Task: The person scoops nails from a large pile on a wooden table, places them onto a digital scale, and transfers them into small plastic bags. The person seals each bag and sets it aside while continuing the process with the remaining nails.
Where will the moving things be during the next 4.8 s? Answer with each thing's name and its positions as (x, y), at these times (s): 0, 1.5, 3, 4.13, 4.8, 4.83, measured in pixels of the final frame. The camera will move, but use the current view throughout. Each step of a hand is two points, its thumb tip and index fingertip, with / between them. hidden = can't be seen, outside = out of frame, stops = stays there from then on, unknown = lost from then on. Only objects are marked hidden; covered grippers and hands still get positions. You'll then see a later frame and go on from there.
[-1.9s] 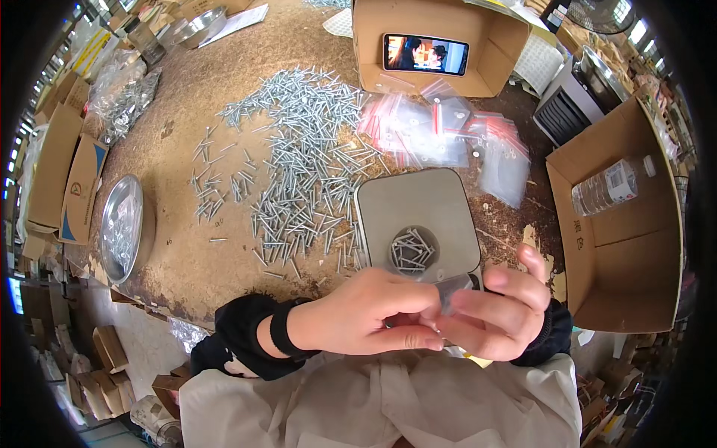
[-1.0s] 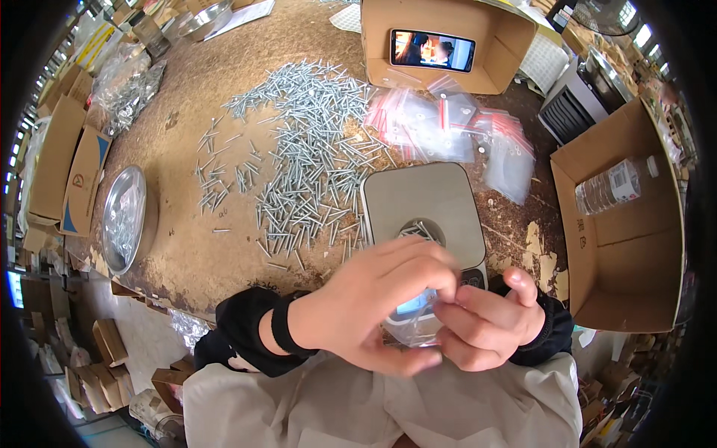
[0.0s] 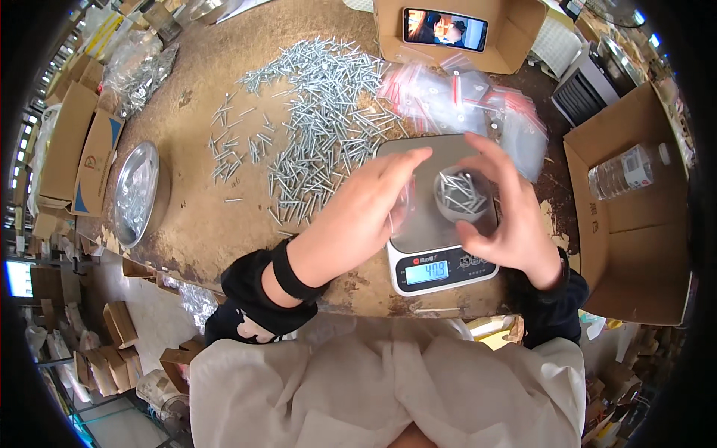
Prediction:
small translucent plastic cup: (463, 194) (506, 237) (467, 174) stops
small clear zip bag: (401, 208) (455, 245) (440, 240) (455, 254) hidden hidden
bunch of silver nails: (460, 194) (452, 246) (438, 243) hidden hidden hidden
left hand: (401, 208)/(432, 153) (471, 271)/(470, 240) (464, 267)/(477, 207) (435, 238)/(440, 231) (92, 159)/(91, 143) (101, 163)/(97, 146)
right hand: (462, 225)/(467, 141) (544, 223)/(459, 177) (456, 254)/(475, 246) (479, 261)/(490, 261) (471, 265)/(490, 267) (470, 264)/(489, 265)

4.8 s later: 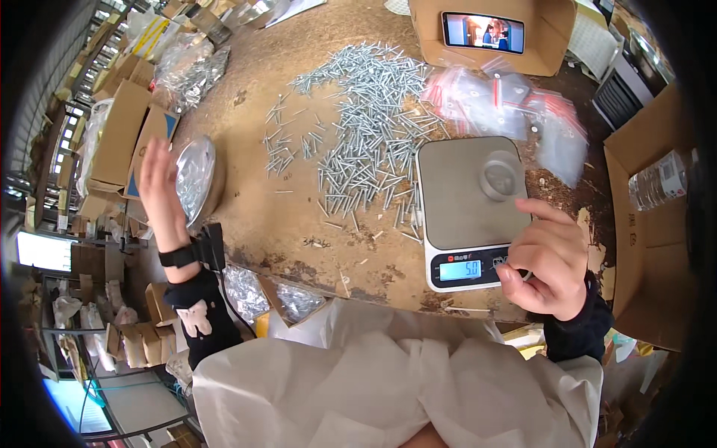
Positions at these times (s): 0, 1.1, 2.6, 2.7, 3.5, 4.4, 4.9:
bunch of silver nails: hidden (357, 146) (485, 203) stops
left hand: (160, 151)/(155, 137) (363, 156)/(360, 136) (472, 158)/(474, 142) (462, 145)/(464, 134) (380, 101)/(380, 101) (473, 169)/(477, 162) (479, 145)/(486, 134)
right hand: (498, 261)/(515, 264) (497, 238)/(508, 237) (499, 220)/(515, 142) (505, 215)/(520, 140) (536, 189)/(525, 173) (516, 189)/(519, 175) (529, 183)/(530, 171)

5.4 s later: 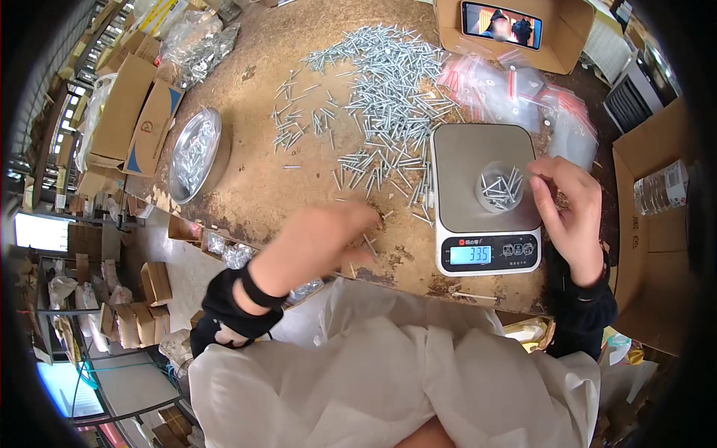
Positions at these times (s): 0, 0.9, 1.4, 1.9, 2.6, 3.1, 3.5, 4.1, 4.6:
small clear zip bag: hidden hidden hidden hidden (566, 149) (518, 231) (513, 236) (480, 269) (452, 281)
left hand: (370, 248)/(374, 223) (429, 233)/(403, 199) (414, 130)/(388, 120) (328, 135)/(313, 140) (444, 146)/(426, 147) (483, 250)/(485, 239) (477, 244)/(467, 235) (482, 260)/(471, 263) (472, 297)/(504, 264)
right hand: (537, 178)/(537, 172) (518, 203)/(525, 199) (519, 203)/(526, 201) (568, 155)/(568, 151) (581, 158)/(579, 143) (564, 240)/(556, 238) (572, 245)/(561, 217) (497, 261)/(491, 243) (481, 289)/(486, 304)

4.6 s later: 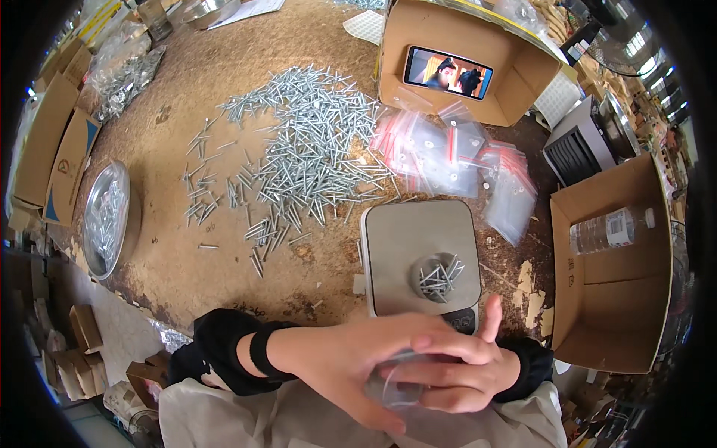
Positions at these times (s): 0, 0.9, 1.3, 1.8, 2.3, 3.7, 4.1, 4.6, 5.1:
small translucent plastic cup: (437, 278) (448, 327) (433, 363) (452, 272) (416, 260) stops
small clear zip bag: (397, 381) (404, 321) (409, 357) (400, 327) (407, 360) hidden (431, 373) (141, 171) hidden
bunch of silver nails: (439, 279) (450, 328) (416, 354) (400, 334) hidden hidden hidden (141, 172) hidden
left hand: (420, 401)/(448, 365) (413, 339)/(423, 300) (424, 377)/(438, 343) (426, 359)/(425, 326) (400, 376)/(449, 292) (415, 379)/(419, 377) (400, 373)/(401, 369) (115, 196)/(124, 190) (190, 198)/(181, 187)
right hand: (425, 381)/(432, 391) (434, 334)/(449, 272) (412, 379)/(411, 307) (440, 303)/(454, 239) (407, 363)/(417, 340) (426, 380)/(427, 367) (445, 370)/(454, 364) (451, 336)/(467, 325) (437, 321)/(452, 320)

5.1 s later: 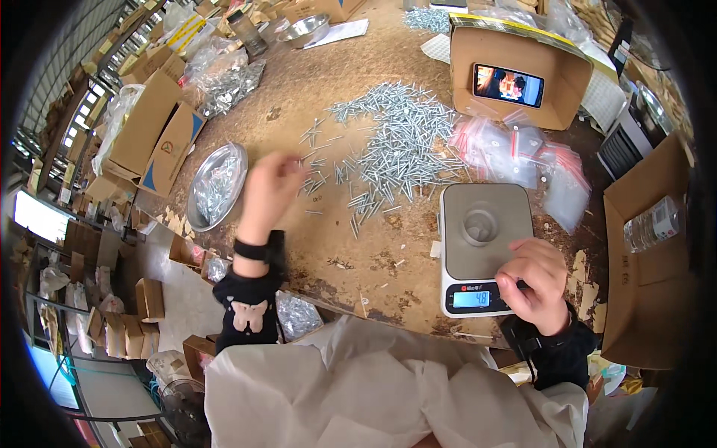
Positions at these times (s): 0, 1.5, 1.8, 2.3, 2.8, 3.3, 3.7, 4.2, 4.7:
small clear zip bag: hidden hidden hidden hidden hidden (565, 198) (563, 197) (599, 174) (536, 263)
bunch of silver nails: hidden (394, 164) (392, 148) (496, 219) (482, 231) stops
left hand: (304, 172)/(297, 164) (394, 169)/(398, 156) (398, 161)/(396, 150) (490, 225)/(496, 211) (471, 213)/(479, 203) (454, 179)/(456, 166) (464, 196)/(465, 189) (405, 141)/(396, 118) (497, 277)/(503, 244)
right hand: (494, 274)/(506, 273) (511, 243)/(523, 234) (482, 254)/(499, 191) (478, 255)/(490, 215) (481, 261)/(505, 189) (572, 210)/(578, 196) (569, 213)/(573, 210) (598, 185)/(600, 186) (556, 285)/(558, 283)

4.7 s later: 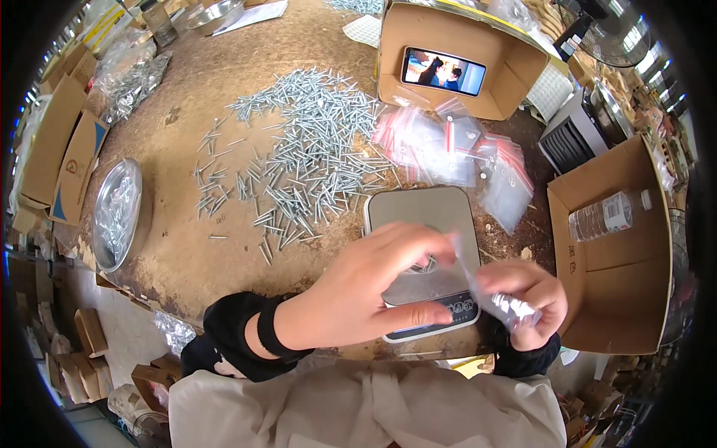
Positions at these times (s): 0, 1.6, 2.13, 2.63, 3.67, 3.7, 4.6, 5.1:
small translucent plastic cup: (422, 263) (422, 263) (422, 263) (422, 263) (473, 295) (472, 295) (499, 269) (459, 226)
small clear zip bag: (493, 293) (448, 315) (435, 321) (357, 227) (431, 285) (431, 285) (435, 289) (434, 304)
bunch of silver nails: (422, 264) (422, 264) (422, 264) (422, 264) (458, 286) (455, 286) (437, 291) (432, 310)
left hand: (446, 312)/(452, 275) (459, 353)/(438, 352) (431, 314)/(409, 311) (402, 271)/(396, 200) (440, 312)/(457, 273) (440, 315)/(458, 273) (457, 319)/(460, 288) (460, 352)/(466, 236)
right hand: (520, 321)/(519, 312) (449, 333)/(456, 331) (453, 329)/(458, 334) (456, 309)/(466, 228) (451, 314)/(454, 229) (450, 315)/(451, 231) (510, 270)/(479, 208) (436, 326)/(435, 293)

